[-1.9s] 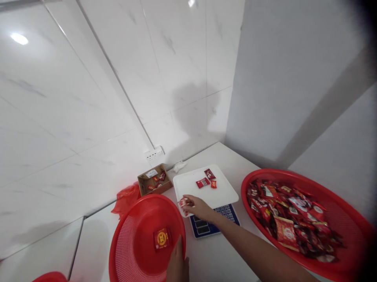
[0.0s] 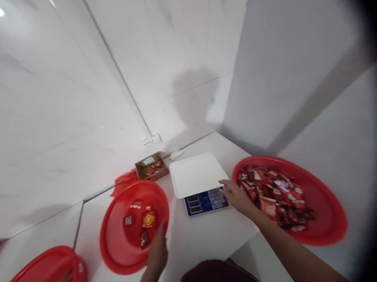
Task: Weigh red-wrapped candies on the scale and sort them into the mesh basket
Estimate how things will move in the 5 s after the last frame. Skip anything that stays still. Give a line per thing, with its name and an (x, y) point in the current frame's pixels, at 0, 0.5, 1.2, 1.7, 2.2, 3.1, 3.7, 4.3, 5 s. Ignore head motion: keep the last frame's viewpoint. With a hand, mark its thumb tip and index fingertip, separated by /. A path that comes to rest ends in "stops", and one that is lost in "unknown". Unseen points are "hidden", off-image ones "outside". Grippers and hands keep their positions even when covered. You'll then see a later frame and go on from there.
red mesh basket: (134, 226) (133, 235) stops
orange-red snack packet: (269, 208) (269, 203) (277, 225) (220, 189) (222, 182) stops
red candy with white emblem: hidden hidden (237, 209) (198, 220) (198, 218) (206, 186) stops
red and white candy: hidden hidden hidden hidden hidden hidden (248, 210) (210, 232) (190, 178)
dark red candy with white emblem: hidden hidden hidden hidden hidden hidden hidden (214, 243) (194, 234)
left hand: (163, 240)/(163, 222) (188, 230)/(182, 215) (232, 223)/(228, 213) (203, 220)/(204, 220) (204, 227)/(201, 228) (208, 238)/(206, 236) (238, 241)/(231, 228) (202, 224)/(210, 228) (190, 225)/(193, 227)
right hand: (221, 189)/(217, 182) (264, 205)/(271, 192) (250, 213)/(243, 196) (214, 181)/(215, 173) (201, 217)/(200, 217) (274, 215)/(270, 200) (256, 209)/(250, 201) (215, 231)/(211, 231) (203, 194)/(199, 192)

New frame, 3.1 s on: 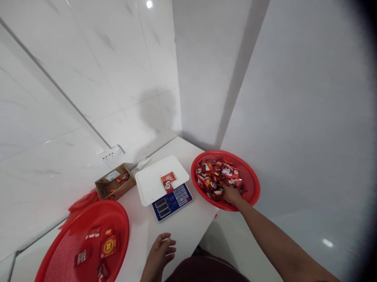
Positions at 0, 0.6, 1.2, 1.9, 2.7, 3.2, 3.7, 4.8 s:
red and white candy: hidden (201, 199) (174, 230) (154, 184) stops
dark red candy with white emblem: hidden hidden (178, 238) (160, 237) (174, 224) (159, 172) stops
left hand: (170, 236)/(170, 235) (187, 226)/(186, 218) (163, 224)/(172, 225) (153, 230)/(157, 231) (169, 233)/(167, 232) (167, 241)/(167, 239) (171, 242)/(170, 240) (177, 221)/(178, 211)
right hand: (222, 197)/(220, 186) (201, 195)/(198, 190) (174, 226)/(171, 228) (166, 196)/(163, 195) (172, 216)/(175, 218) (193, 191)/(190, 189) (219, 193)/(223, 182) (187, 220)/(181, 213)

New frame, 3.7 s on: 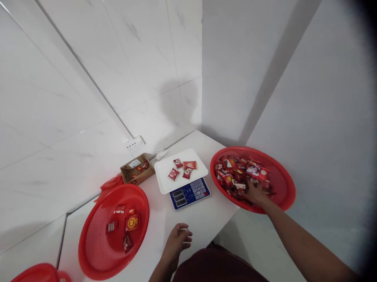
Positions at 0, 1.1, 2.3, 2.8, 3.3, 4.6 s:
red candy with white edge: hidden (209, 207) (187, 208) (178, 175) stops
dark brown wrapped candy: hidden (200, 205) (174, 211) (170, 216) (174, 223) (177, 220)
red candy packet: hidden (214, 220) (202, 211) (189, 187) (177, 258) (190, 229)
left hand: (189, 230)/(188, 227) (197, 211)/(197, 202) (186, 213)/(183, 206) (176, 217)/(176, 216) (181, 225)/(180, 225) (185, 221)/(185, 221)
right hand: (240, 191)/(247, 180) (207, 212)/(200, 205) (190, 199)/(194, 205) (188, 178)/(187, 180) (192, 218)/(190, 215) (185, 224)/(185, 221)

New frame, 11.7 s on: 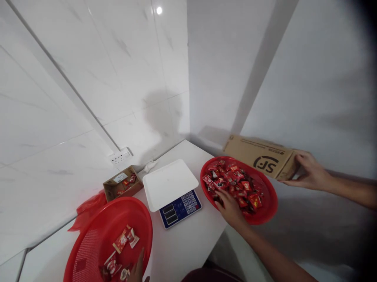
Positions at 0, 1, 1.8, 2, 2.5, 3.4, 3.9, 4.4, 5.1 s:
red mesh basket: (110, 246) (111, 257) stops
yellow wrapped candy: hidden (230, 187) (190, 225) (189, 226) (184, 219) (171, 181) stops
square red candy packet: hidden hidden hidden hidden hidden hidden (231, 195) (191, 232) (182, 184)
red candy with white emblem: hidden hidden hidden hidden hidden hidden (225, 206) (191, 268) (183, 264)
left hand: (146, 271)/(146, 245) (173, 253)/(171, 236) (183, 217)/(187, 221) (182, 218)/(185, 224) (182, 220)/(179, 215) (169, 253)/(169, 249) (184, 256)/(183, 250) (191, 257)/(185, 243) (186, 264)/(175, 246)
right hand: (217, 201)/(214, 192) (233, 193)/(232, 195) (199, 241)/(192, 233) (194, 238)/(188, 240) (188, 225)/(192, 230) (218, 193)/(216, 186) (221, 198)/(221, 197) (190, 232)/(189, 233) (180, 247)/(179, 246)

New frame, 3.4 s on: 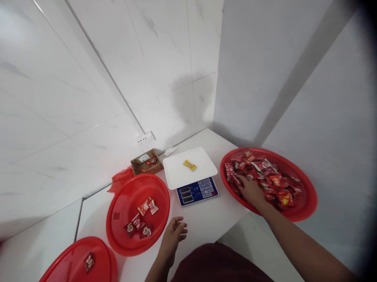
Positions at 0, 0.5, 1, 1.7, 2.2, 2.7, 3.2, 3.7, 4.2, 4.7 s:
square red candy packet: hidden (253, 185) (205, 211) (200, 169) stops
red candy with white emblem: hidden (245, 194) (203, 236) (196, 232) (204, 227) (202, 236) (188, 235) (190, 227) (185, 218) (188, 193)
left hand: (184, 221)/(184, 219) (197, 226)/(196, 222) (204, 228)/(199, 217) (198, 232)/(189, 218) (206, 229)/(205, 230) (201, 234)/(200, 241) (186, 227)/(189, 236) (180, 218)/(186, 220) (183, 216)/(183, 207) (180, 209)/(177, 202)
right hand: (238, 183)/(236, 175) (242, 186)/(241, 186) (205, 209)/(203, 210) (194, 219)/(193, 219) (201, 221)/(205, 225) (201, 227)/(206, 234) (191, 229)/(196, 237) (194, 225)/(190, 222) (187, 217)/(190, 220) (189, 193)/(190, 195)

